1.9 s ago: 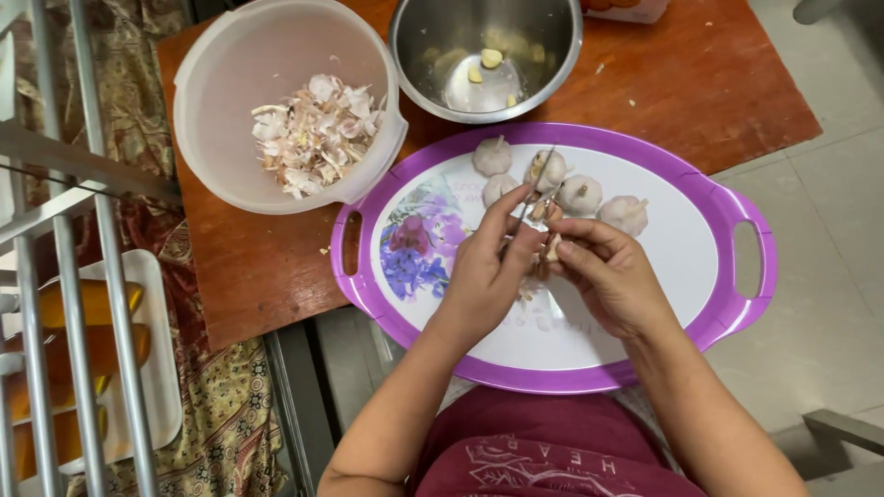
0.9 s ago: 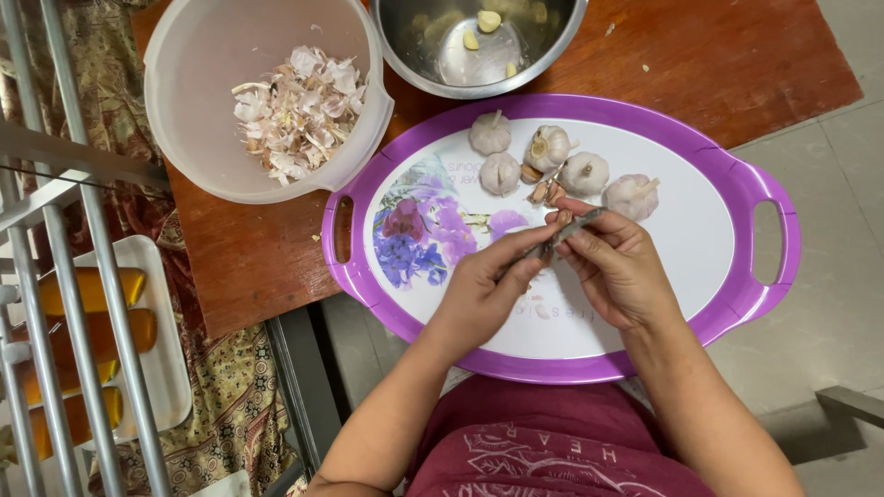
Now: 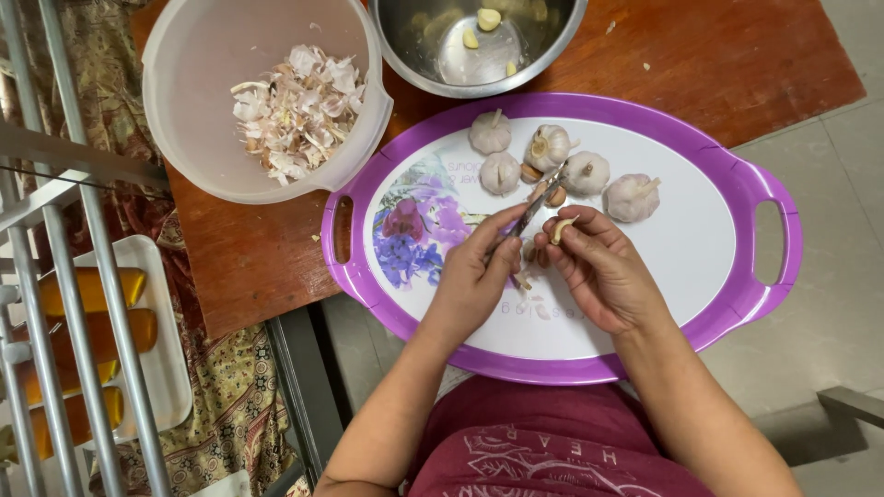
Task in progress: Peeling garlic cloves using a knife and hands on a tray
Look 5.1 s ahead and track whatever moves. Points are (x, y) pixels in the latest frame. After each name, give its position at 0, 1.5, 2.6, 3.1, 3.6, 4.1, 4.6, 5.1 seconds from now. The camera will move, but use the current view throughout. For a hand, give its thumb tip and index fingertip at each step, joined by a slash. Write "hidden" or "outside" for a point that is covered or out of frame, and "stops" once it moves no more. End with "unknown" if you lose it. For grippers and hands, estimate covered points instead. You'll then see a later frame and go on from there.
small knife with dark handle: (528, 214) (556, 237) (567, 221) (568, 221) (561, 228) (544, 247) (551, 253) (544, 245)
garlic clove: (561, 229) hidden hidden (580, 225) (572, 238) (562, 239) stops
left hand: (514, 242)/(525, 206) (548, 252)/(557, 216) (557, 238)/(570, 210) (552, 241)/(568, 209) (539, 249)/(556, 222) (537, 262)/(539, 206) (539, 270)/(557, 228) (525, 265)/(547, 234)
right hand: (566, 231)/(558, 213) (569, 226)/(572, 211) (575, 218)/(580, 205) (579, 229)/(584, 209) (572, 247)/(573, 220) (564, 251)/(560, 220) (559, 255)/(561, 226) (569, 248)/(568, 228)

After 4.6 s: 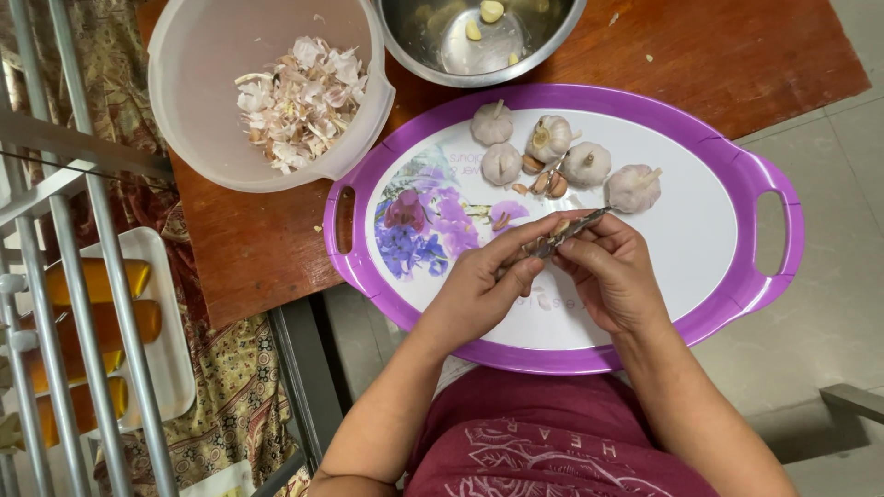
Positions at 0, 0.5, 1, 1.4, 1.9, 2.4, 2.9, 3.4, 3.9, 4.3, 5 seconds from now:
small knife with dark handle: (550, 242) (544, 235) (548, 239) (547, 245) (545, 250) (547, 243) (556, 247) (554, 250) (538, 227) (522, 217) (559, 246)
garlic clove: (562, 228) (563, 229) (571, 228) (575, 229) (576, 228) (576, 227) (580, 224) (580, 225) (584, 215) (583, 211) (566, 224)
left hand: (539, 259)/(556, 217) (525, 254)/(546, 224) (532, 264)/(550, 227) (534, 267)/(555, 227) (535, 271)/(555, 227) (530, 265)/(552, 231) (536, 270)/(557, 237) (535, 272)/(554, 238) (516, 262)/(533, 226) (507, 246)/(516, 207) (547, 264)/(562, 214)
right hand: (559, 246)/(561, 218) (569, 239)/(568, 219) (573, 235)/(580, 211) (572, 234)/(583, 215) (572, 232)/(581, 214) (579, 232)/(583, 209) (574, 240)/(589, 201) (577, 239)/(588, 198) (586, 230)/(591, 193) (591, 226)/(585, 189) (571, 236)/(566, 202)

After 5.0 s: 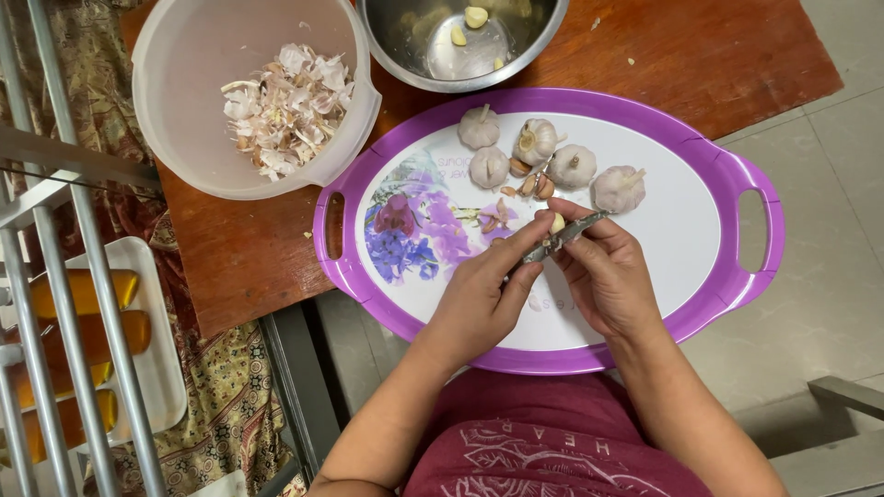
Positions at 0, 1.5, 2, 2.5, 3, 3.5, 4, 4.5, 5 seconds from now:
small knife with dark handle: (550, 246) (522, 217) (543, 243) (547, 256) (524, 225) (549, 245) (544, 253) (481, 225) (465, 229)
garlic clove: (557, 224) (555, 234) (559, 235) (558, 227) (559, 230) (561, 227) (559, 223) (562, 216) (472, 23)
left hand: (538, 264)/(553, 214) (511, 244)/(527, 200) (532, 265)/(548, 225) (536, 274)/(548, 223) (512, 255)/(530, 211) (533, 267)/(557, 225) (536, 265)/(556, 218) (473, 239)/(485, 204) (461, 238)/(465, 201)
right hand: (562, 236)/(557, 203) (564, 241)/(551, 211) (566, 246)/(557, 212) (561, 252)/(566, 213) (558, 250)/(565, 209) (560, 247)/(571, 217) (562, 241)/(567, 212) (564, 226)/(571, 196) (521, 95)/(519, 60)

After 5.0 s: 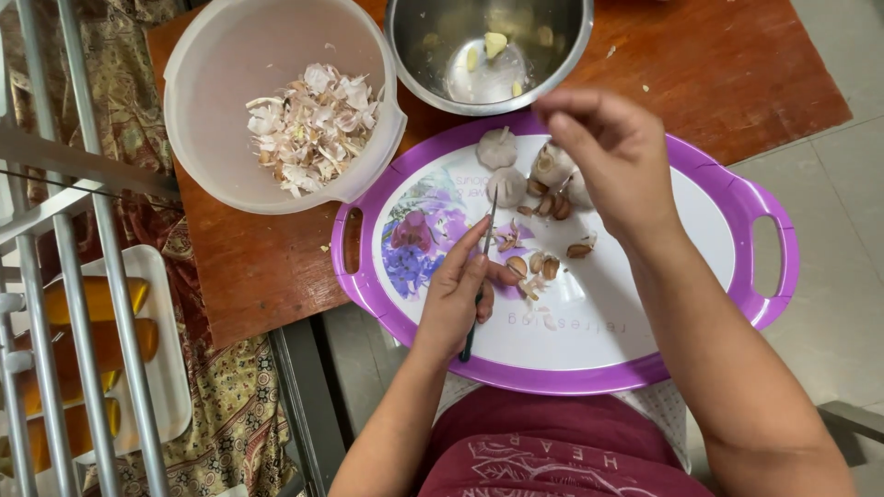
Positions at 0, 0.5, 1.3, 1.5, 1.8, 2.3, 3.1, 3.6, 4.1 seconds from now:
small knife with dark handle: (486, 248) (473, 255) (464, 253) (477, 249) (499, 254) (525, 254) (486, 205) (548, 242) (539, 234)
garlic clove: (517, 266) (517, 266) (521, 285) (522, 289) (537, 276) (552, 265) (574, 257) (556, 265) (557, 273)
left hand: (482, 257)/(487, 220) (468, 259)/(469, 224) (460, 260)/(463, 227) (483, 270)/(474, 228) (525, 284)/(517, 238) (540, 279)/(536, 235) (501, 238)/(485, 197) (556, 269)/(555, 229) (540, 254)/(562, 236)
right hand: (551, 123)/(550, 90) (543, 231)/(536, 222) (522, 288)/(523, 275) (520, 299)/(518, 283) (538, 290)/(537, 264) (565, 268)/(559, 248) (593, 252)/(576, 238) (558, 273)/(556, 250) (558, 282)/(568, 245)

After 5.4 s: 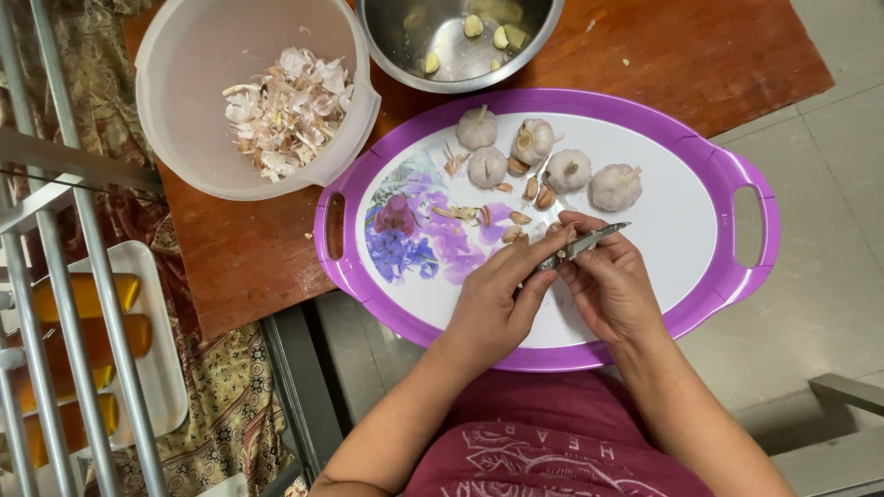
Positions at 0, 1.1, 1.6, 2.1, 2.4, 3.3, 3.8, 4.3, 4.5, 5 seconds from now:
small knife with dark handle: (561, 255) (556, 230) (513, 209) (546, 247) (544, 245) (551, 246) (546, 241) (543, 245) (545, 238) (538, 241)
garlic clove: (565, 237) (567, 245) (570, 233) (548, 230) (550, 234) (559, 234) (558, 239) (559, 243) (559, 240) (557, 233)
left hand: (558, 272)/(571, 232) (529, 240)/(541, 210) (507, 225)/(514, 191) (537, 262)/(537, 217) (539, 261)/(541, 219) (545, 264)/(551, 225) (541, 254)/(549, 221) (533, 259)/(544, 234) stops
right hand: (570, 250)/(565, 219) (574, 255)/(570, 220) (576, 243)/(573, 217) (552, 243)/(549, 215) (556, 244)/(551, 218) (561, 248)/(559, 225) (563, 243)/(562, 226) (562, 237)/(562, 223) (547, 247)/(561, 221) (552, 245)/(559, 220)

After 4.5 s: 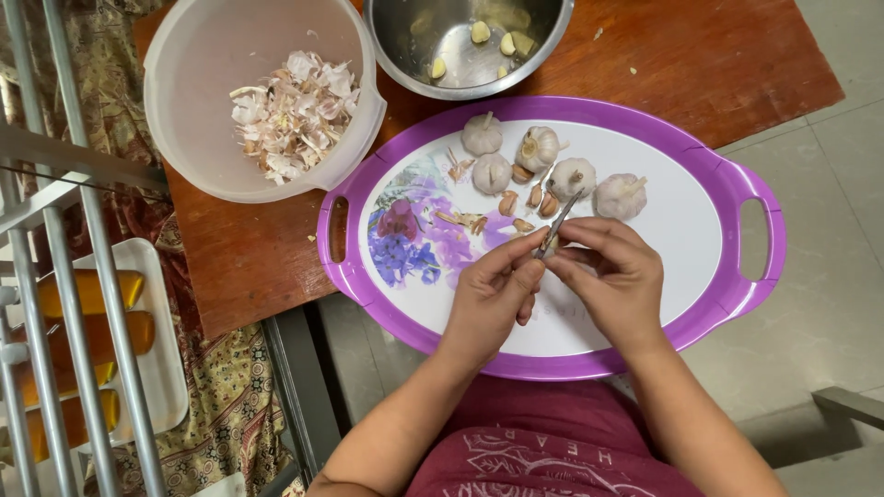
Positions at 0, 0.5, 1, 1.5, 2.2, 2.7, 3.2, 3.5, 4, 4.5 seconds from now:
small knife with dark handle: (547, 243) (540, 246) (528, 240) (553, 256) (539, 253) (541, 254) (552, 253) (547, 248) (545, 236) (518, 212)
garlic clove: (561, 245) (560, 238) (568, 239) (561, 235) (566, 239) (562, 241) (555, 241) (556, 244) (563, 233) (570, 223)
left hand: (537, 263)/(542, 232) (534, 261)/(542, 234) (520, 261)/(527, 233) (545, 275)/(544, 230) (531, 268)/(545, 238) (535, 264)/(547, 235) (544, 269)/(549, 227) (543, 262)/(554, 222) (542, 248)/(551, 211) (512, 237)/(517, 197)
right hand: (549, 252)/(564, 227) (554, 251)/(561, 225) (570, 244)/(571, 226) (564, 248)/(580, 232) (566, 246)/(575, 231) (567, 248)/(569, 234) (561, 246)/(566, 234) (555, 254)/(565, 236) (554, 233)/(563, 216) (578, 225)/(579, 211)

